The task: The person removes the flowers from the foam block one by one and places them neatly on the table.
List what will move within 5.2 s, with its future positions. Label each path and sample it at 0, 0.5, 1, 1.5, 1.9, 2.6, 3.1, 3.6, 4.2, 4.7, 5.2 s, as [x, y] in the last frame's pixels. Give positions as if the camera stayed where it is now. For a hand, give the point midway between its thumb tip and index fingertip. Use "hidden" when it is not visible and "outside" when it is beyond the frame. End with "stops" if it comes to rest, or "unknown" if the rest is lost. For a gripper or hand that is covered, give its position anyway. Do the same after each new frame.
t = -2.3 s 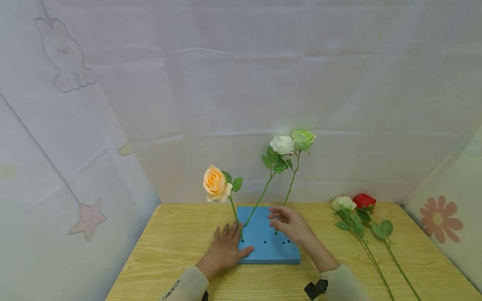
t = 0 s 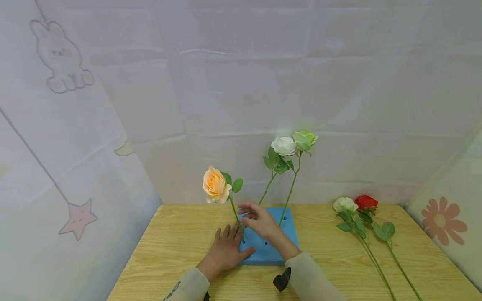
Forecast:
peach rose: [228, 196] [228, 196] [230, 196] [232, 198] [231, 199] [238, 190] [240, 185] [249, 186] [265, 189] [276, 188] [290, 192]
right hand: [232, 213] [227, 215] [226, 218] [226, 219] [225, 218] [228, 206] [232, 204] [241, 206] [256, 209] [268, 212] [282, 217]

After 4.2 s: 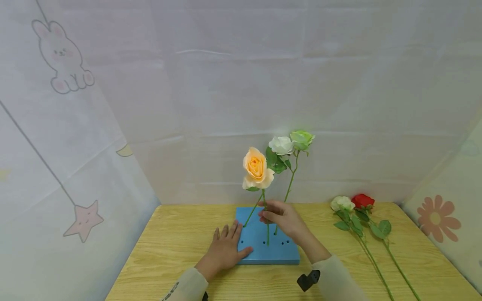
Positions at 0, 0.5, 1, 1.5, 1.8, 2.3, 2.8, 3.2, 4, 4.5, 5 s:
peach rose: [263, 188] [273, 187] [288, 192] [301, 198] [313, 200] [321, 205] [328, 211] [330, 214] [336, 221] [339, 224] [341, 227]
right hand: [254, 208] [266, 212] [280, 216] [295, 222] [306, 223] [317, 227] [324, 232] [328, 236] [332, 238] [335, 239] [337, 242]

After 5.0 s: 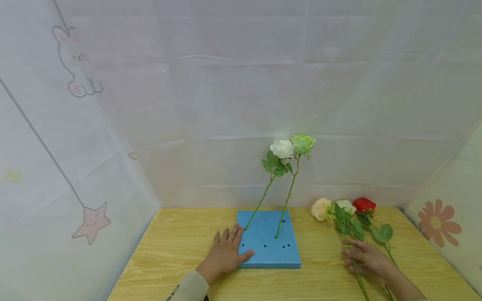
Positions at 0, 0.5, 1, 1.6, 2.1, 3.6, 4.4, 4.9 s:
right hand: [338, 246] [338, 248] [343, 250] [346, 249] [344, 240] [314, 223] [305, 216] [299, 213]

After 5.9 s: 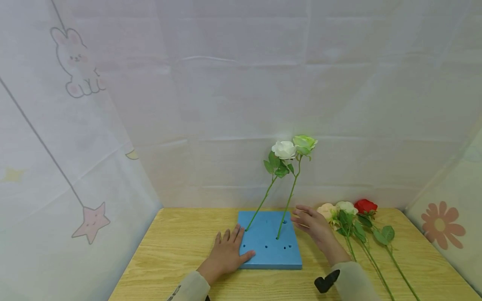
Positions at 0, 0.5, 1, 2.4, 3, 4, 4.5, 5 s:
light green rose: [299, 173] [299, 173] [299, 173] [302, 173] [307, 170] [311, 173] [317, 176] [322, 180]
right hand: [290, 208] [286, 208] [282, 206] [278, 205] [283, 203] [297, 207] [304, 211] [311, 214]

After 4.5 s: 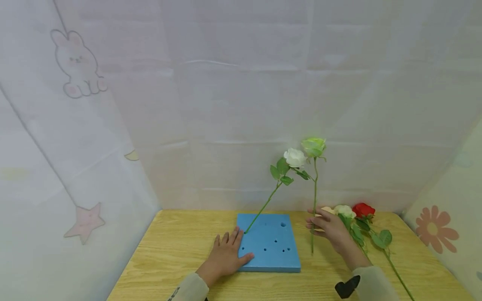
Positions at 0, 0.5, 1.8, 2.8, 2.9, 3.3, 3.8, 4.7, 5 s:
light green rose: [316, 180] [321, 184] [333, 200] [332, 213] [332, 214] [330, 217] [329, 220] [328, 228] [327, 230]
right hand: [304, 214] [310, 218] [326, 236] [330, 251] [330, 252] [331, 256] [332, 260] [330, 265] [330, 266]

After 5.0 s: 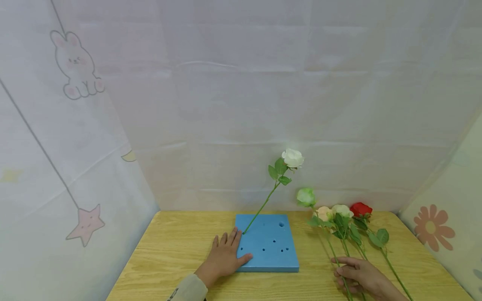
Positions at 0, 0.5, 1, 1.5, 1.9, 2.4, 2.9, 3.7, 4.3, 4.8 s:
light green rose: [325, 230] [323, 234] [321, 238] [316, 241] [316, 241] [312, 232] stops
right hand: [328, 265] [327, 267] [327, 270] [327, 273] [327, 274] [329, 268] [324, 256] [311, 243] [303, 235] [296, 230]

